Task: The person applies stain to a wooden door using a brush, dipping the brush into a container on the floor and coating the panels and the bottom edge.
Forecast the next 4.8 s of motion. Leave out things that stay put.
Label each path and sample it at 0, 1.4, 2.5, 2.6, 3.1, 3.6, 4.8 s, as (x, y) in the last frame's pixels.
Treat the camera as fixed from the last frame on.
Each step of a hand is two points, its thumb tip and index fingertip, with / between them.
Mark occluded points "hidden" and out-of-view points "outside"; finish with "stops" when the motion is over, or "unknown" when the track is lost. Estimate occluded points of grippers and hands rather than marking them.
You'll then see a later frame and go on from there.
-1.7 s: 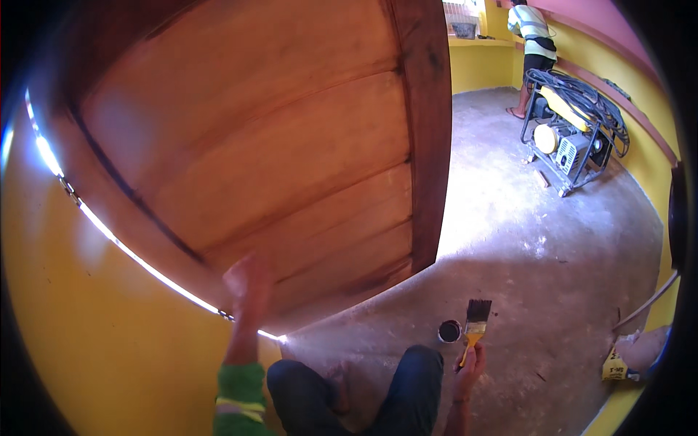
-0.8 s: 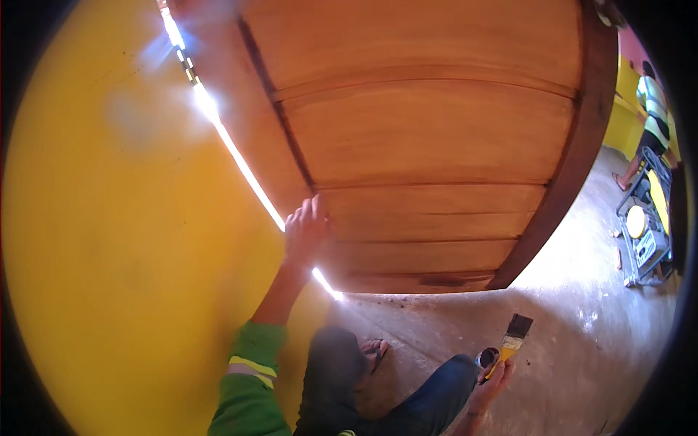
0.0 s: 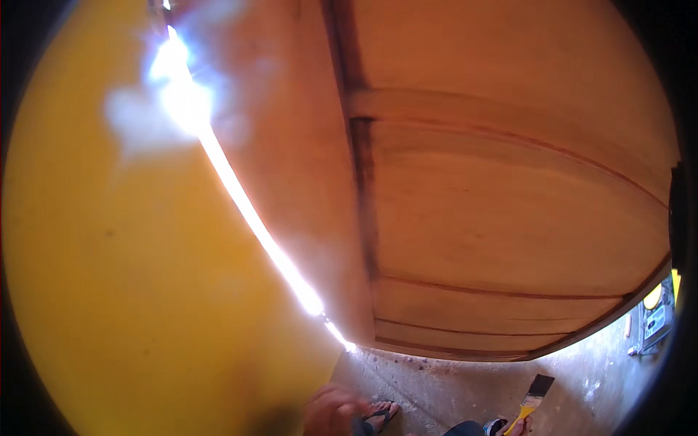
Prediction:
paintbrush with yellow handle: (530, 403) (542, 430) outside outside outside (540, 421) (505, 429)
left hand: (375, 391)/(375, 384) (502, 192)/(504, 146) (637, 197)/(640, 174) (642, 203)/(647, 176) (600, 219)/(619, 173) (424, 350)/(423, 334) (460, 396)/(466, 383)
right hand: (521, 425)/(518, 420) outside outside outside outside outside/(529, 432) (508, 434)/(508, 433)

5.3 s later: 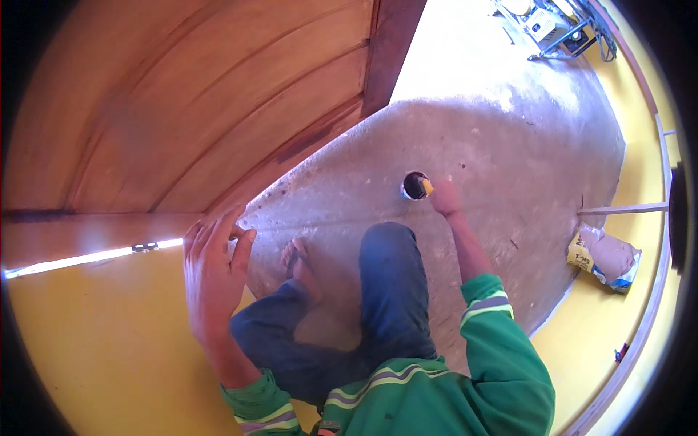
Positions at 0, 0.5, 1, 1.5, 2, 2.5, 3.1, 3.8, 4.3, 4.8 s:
paintbrush with yellow handle: (425, 185) (430, 197) (441, 197) (447, 153) (357, 156) (316, 173) (310, 165) (322, 160) (304, 178) (375, 136)
left hand: (247, 235)/(239, 211) (275, 236)/(261, 211) (202, 275)/(206, 265) (180, 242)/(186, 221) (243, 171)/(243, 151) (298, 138)/(300, 125) (296, 159)/(298, 141) (297, 163)/(298, 143) (297, 164)/(303, 143) (301, 165)/(304, 144)
right hand: (430, 193)/(430, 186) (440, 209)/(439, 204) (440, 212)/(436, 209) (440, 175)/(434, 174) (354, 171)/(359, 162) (331, 187)/(331, 175) (321, 183)/(322, 167) (336, 176)/(340, 163) (317, 194)/(320, 180) (368, 153)/(373, 145)

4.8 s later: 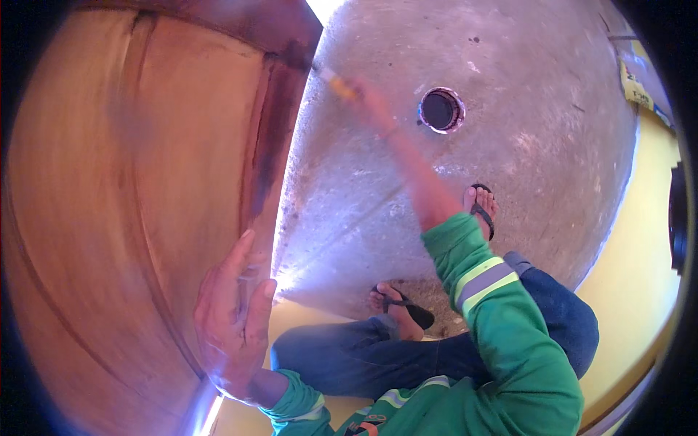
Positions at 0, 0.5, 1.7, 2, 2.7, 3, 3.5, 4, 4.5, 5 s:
paintbrush with yellow handle: (333, 80) (334, 58) (332, 81) (283, 269) (272, 280) (297, 186) (290, 265) (288, 226) (313, 152) (297, 178)
left hand: (267, 285)/(245, 245) (261, 287)/(240, 246) (251, 306)/(224, 270) (202, 304)/(185, 281) (203, 320)/(183, 290) (200, 331)/(178, 300) (206, 326)/(187, 295) (207, 333)/(189, 289) (212, 340)/(186, 306) (216, 338)/(192, 303)
right hand: (343, 106)/(341, 91) (348, 76)/(343, 62) (347, 125)/(345, 105) (304, 277)/(288, 263) (296, 283)/(281, 269) (321, 197)/(313, 184) (306, 265)/(290, 259) (304, 239)/(296, 227) (323, 180)/(320, 169) (319, 178)/(305, 173)

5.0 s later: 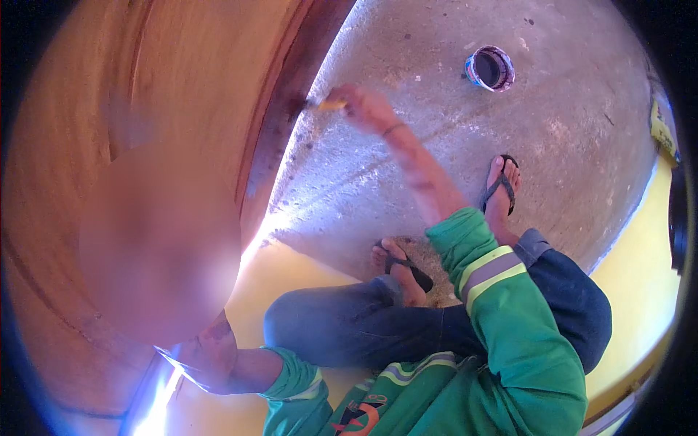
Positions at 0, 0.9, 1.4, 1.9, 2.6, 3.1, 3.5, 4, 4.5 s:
paintbrush with yellow handle: (321, 106) (356, 69) (301, 158) (306, 153) (490, 61) (510, 76) (516, 94) (326, 187) (301, 188)
left hand: (201, 260)/(175, 210) (190, 238)/(169, 192) (195, 230)/(178, 189) (221, 185)/(203, 146) (448, 242)/(444, 227) (460, 240)/(460, 230) (471, 295)/(471, 277) (399, 339)/(384, 318) (422, 357)/(408, 332)
right hand: (346, 110)/(331, 102) (366, 98)/(362, 86) (332, 163)/(319, 155) (339, 156)/(326, 144) (506, 62)/(506, 60) (534, 94)/(534, 89) (522, 111)/(526, 104) (342, 200)/(337, 189) (315, 199)/(306, 185)

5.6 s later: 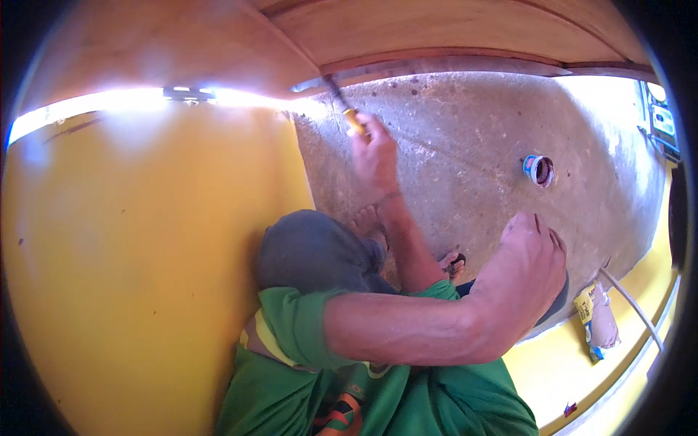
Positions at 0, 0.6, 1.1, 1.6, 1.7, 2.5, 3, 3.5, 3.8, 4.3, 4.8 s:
paintbrush with yellow handle: (347, 110) (320, 123) (318, 128) (310, 121) (304, 109) (323, 120) (396, 95) (397, 94) (457, 101) (340, 116) (402, 101)
left hand: (532, 267)/(536, 230) (527, 270)/(532, 236) (533, 263)/(535, 235) (527, 261)/(528, 239) (525, 259)/(526, 234) (525, 253)/(525, 228) (523, 249)/(524, 221) (524, 251)/(528, 221) (528, 257)/(531, 227) (530, 253)/(533, 222) (530, 259)/(538, 221)
right hand: (358, 131)/(361, 116) (337, 138)/(337, 122) (333, 139)/(333, 125) (319, 132)/(320, 118) (315, 123)/(315, 109) (328, 137)/(333, 126) (401, 110)/(400, 96) (409, 106)/(410, 94) (447, 114)/(450, 111) (353, 126)/(353, 115) (392, 116)/(399, 112)

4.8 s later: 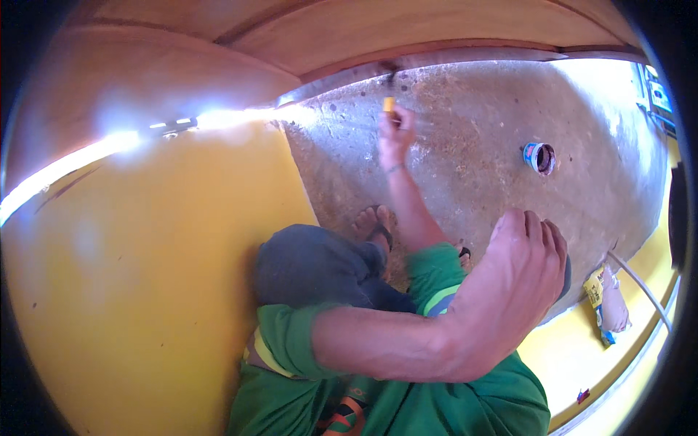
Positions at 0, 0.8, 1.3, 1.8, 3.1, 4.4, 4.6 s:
paintbrush with yellow handle: (389, 98) (356, 126) (304, 126) (344, 115) (296, 130) (341, 124) (329, 116)
left hand: (527, 265)/(534, 225) (527, 261)/(526, 229) (528, 254)/(528, 214) (524, 252)/(522, 208) (520, 251)/(519, 212) (518, 246)/(516, 213) (516, 234)/(516, 203)
right hand: (381, 115)/(388, 110) (369, 137)/(373, 130) (316, 134)/(317, 126) (345, 130)/(346, 123) (311, 144)/(311, 132) (353, 138)/(352, 124) (342, 136)/(341, 125)

